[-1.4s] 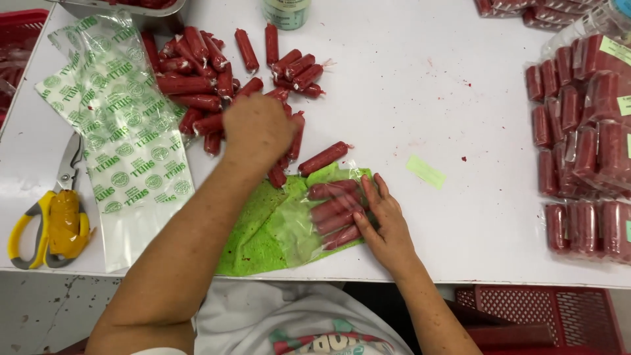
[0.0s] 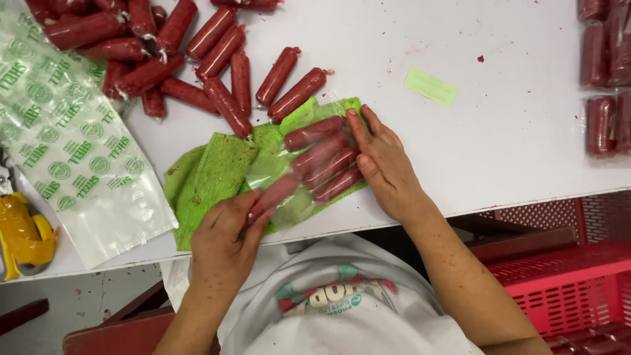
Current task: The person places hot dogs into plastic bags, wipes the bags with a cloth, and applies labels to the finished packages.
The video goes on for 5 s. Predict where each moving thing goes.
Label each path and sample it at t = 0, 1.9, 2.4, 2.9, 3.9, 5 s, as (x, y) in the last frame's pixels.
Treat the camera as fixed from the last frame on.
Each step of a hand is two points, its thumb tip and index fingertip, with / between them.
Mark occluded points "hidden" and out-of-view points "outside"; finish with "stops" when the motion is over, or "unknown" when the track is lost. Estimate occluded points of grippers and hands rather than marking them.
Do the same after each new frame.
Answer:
clear bag of hot dogs: (317, 166) (349, 147) (347, 138) (343, 148) (337, 136) (362, 122)
right hand: (363, 157)/(353, 114) (379, 138)/(362, 92) (335, 170)/(322, 110) (329, 206)/(311, 176) (353, 181)/(349, 143) (368, 193)/(367, 191)

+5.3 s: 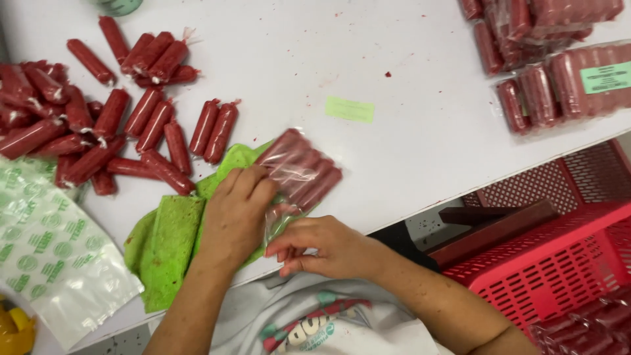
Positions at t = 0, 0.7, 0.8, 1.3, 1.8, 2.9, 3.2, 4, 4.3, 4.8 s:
clear bag of hot dogs: (296, 176) (265, 206) (265, 206) (270, 201) (272, 196) (267, 198) (259, 205) (266, 200) (274, 190) (273, 183)
green cloth: (182, 237) (182, 237) (182, 237) (182, 237) (182, 237) (182, 237) (182, 237) (182, 237) (182, 237) (202, 226)
left hand: (285, 198)/(273, 187) (254, 204)/(206, 161) (252, 206)/(218, 159) (238, 225)/(158, 177) (239, 198)/(194, 148) (180, 251)/(167, 172) (201, 275)/(158, 227) (256, 198)/(247, 196) (158, 226)/(150, 223) (178, 254)/(165, 233)
right hand: (279, 270)/(270, 254) (277, 250)/(269, 184) (278, 250)/(268, 183) (280, 241)/(274, 171) (279, 240)/(276, 172) (281, 238)/(276, 173) (281, 239)/(276, 174) (281, 233)/(281, 169) (281, 237)/(284, 166) (360, 123)/(362, 104)

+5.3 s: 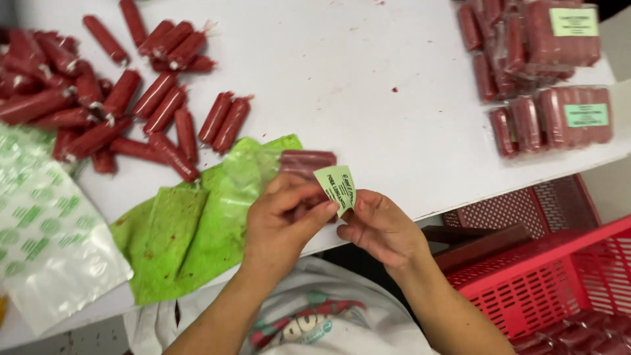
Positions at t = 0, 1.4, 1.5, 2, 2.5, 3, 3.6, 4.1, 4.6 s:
clear bag of hot dogs: (291, 170) (302, 182) (303, 183) (308, 180) (309, 196) (298, 176) (305, 175) (297, 172) (313, 205)
light green paper label: (336, 188) (273, 195) (280, 204) (303, 181) (309, 193) hidden hidden hidden hidden
green cloth: (195, 227) (195, 227) (195, 227) (195, 227) (195, 227) (195, 227) (195, 227) (217, 214) (203, 207)
left hand: (336, 208)/(325, 189) (272, 202)/(268, 201) (278, 208)/(270, 215) (300, 187)/(298, 187) (280, 247)/(271, 229) (267, 233)/(201, 126) (277, 161)/(279, 155) (213, 248)/(207, 227) (285, 218)/(286, 207)
right hand: (357, 199)/(344, 203) (314, 226)/(309, 141) (316, 226)/(309, 142) (317, 224)/(298, 168) (255, 175)/(246, 167) (335, 159)/(337, 157) (341, 164)/(345, 166) (351, 165)/(350, 164) (327, 229)/(333, 175)

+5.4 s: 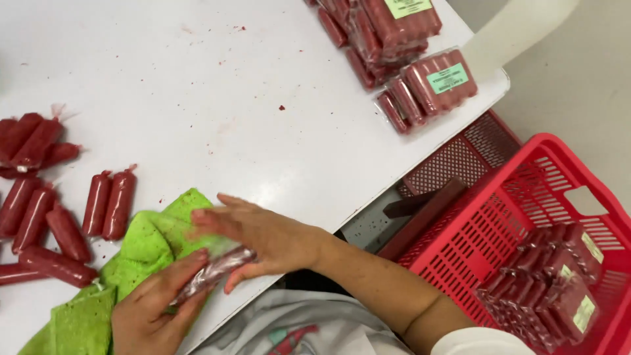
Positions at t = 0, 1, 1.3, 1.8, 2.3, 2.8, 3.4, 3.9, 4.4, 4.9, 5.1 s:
clear bag of hot dogs: (215, 268) (436, 73) (432, 66) (302, 138) (302, 138) (302, 138) (302, 138) hidden hidden hidden hidden
light green paper label: hidden (446, 73) (442, 67) (427, 73) (402, 83) (352, 103) hidden hidden hidden hidden hidden
green cloth: (123, 281) (141, 259) (146, 260) (122, 315) stops
clear plastic bag: hidden hidden hidden hidden outside outside (252, 181) (245, 184) (251, 180) (257, 182) (258, 181)
red hot dog: (119, 205) (119, 205) (119, 205) (119, 205) (119, 205) (119, 205) (119, 205) (175, 208) (140, 210) (181, 259) (181, 259)
red hot dog: (97, 203) (97, 203) (97, 203) (97, 203) (97, 203) (97, 203) (97, 203) (153, 215) (115, 221) (121, 248) (123, 257)
red hot dog: hidden hidden hidden hidden hidden hidden hidden hidden hidden outside (17, 137)
left hand: (208, 293)/(203, 259) (204, 269)/(198, 246) (214, 268)/(208, 242) (272, 254)/(278, 231) outside outside (191, 216)/(151, 194) (185, 217)/(172, 192) (136, 245)/(121, 208) (98, 192)/(67, 171) (59, 131)/(22, 110)
right hand: (230, 294)/(196, 216) (494, 49)/(524, 42) (463, 72)/(481, 73) unknown

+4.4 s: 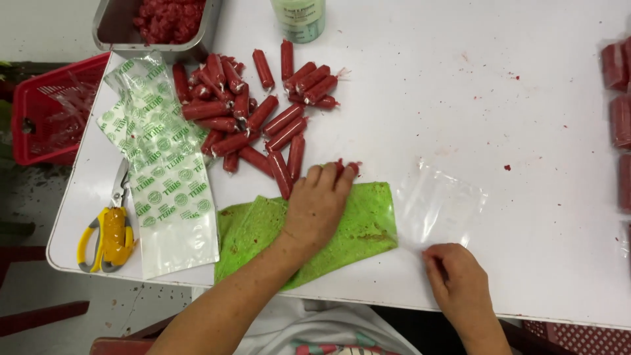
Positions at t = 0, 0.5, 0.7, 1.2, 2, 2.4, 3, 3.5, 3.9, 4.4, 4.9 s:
clear plastic bag: (441, 209) (442, 214) (446, 214) (443, 215) (434, 218) (446, 214) (453, 218) (458, 230) (461, 227) (472, 225) (471, 227)
red hot dog: (349, 173) (353, 229) (353, 229) (353, 229) (353, 229) (353, 229) (353, 229) (357, 231) (384, 234) (384, 234) (367, 226)
red hot dog: (335, 170) (326, 192) (323, 199) stops
red hot dog: hidden (320, 86) (325, 80) (370, 172) (370, 172) (370, 172) (387, 168) (380, 231) (380, 268) stops
red hot dog: hidden (312, 78) (318, 72) (373, 157) (373, 157) (373, 157) (373, 157) (373, 157) (373, 157) (383, 208) (350, 203)
left hand: (332, 194)/(350, 165) (352, 146)/(343, 120) (349, 89)/(337, 64) (222, 40)/(197, 55) (362, 37)/(349, 21) unknown
right hand: (430, 260)/(427, 254) (435, 279)/(415, 257) (440, 278)/(420, 259) (429, 274)/(415, 255) (423, 274)/(413, 261) (441, 269)/(425, 256) (435, 262)/(427, 254) (447, 278)/(429, 262) (443, 273)/(431, 261) (453, 275)/(438, 260) (449, 289)/(432, 262)

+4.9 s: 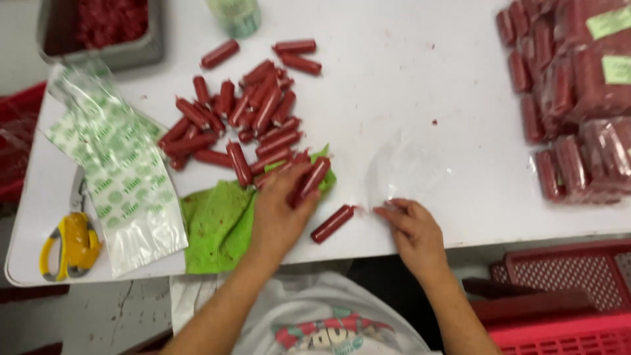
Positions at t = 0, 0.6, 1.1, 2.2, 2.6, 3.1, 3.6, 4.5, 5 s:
clear plastic bag: (406, 173) (437, 173) (404, 141) (337, 200) (309, 204) (320, 186) (316, 182) (303, 198) (297, 200)
red hot dog: (312, 180) (323, 194) (296, 234) hidden hidden hidden hidden hidden hidden
red hot dog: (333, 223) (337, 216) (318, 250) hidden hidden hidden hidden hidden hidden
left hand: (316, 197)/(312, 167) (316, 235)/(340, 200) (288, 270)/(314, 217) (337, 240)/(325, 197) (301, 243)/(307, 195) (310, 229)/(320, 176) (304, 202)/(305, 163) (307, 226)/(308, 207) (274, 247)/(295, 230)
right hand: (399, 231)/(380, 210) (411, 224)/(414, 187) (385, 195)/(370, 172) (338, 232)/(329, 203) (327, 243)/(316, 207) (333, 242)/(293, 207) (325, 222)/(320, 198) (320, 195)/(316, 184) (326, 196)/(315, 175)

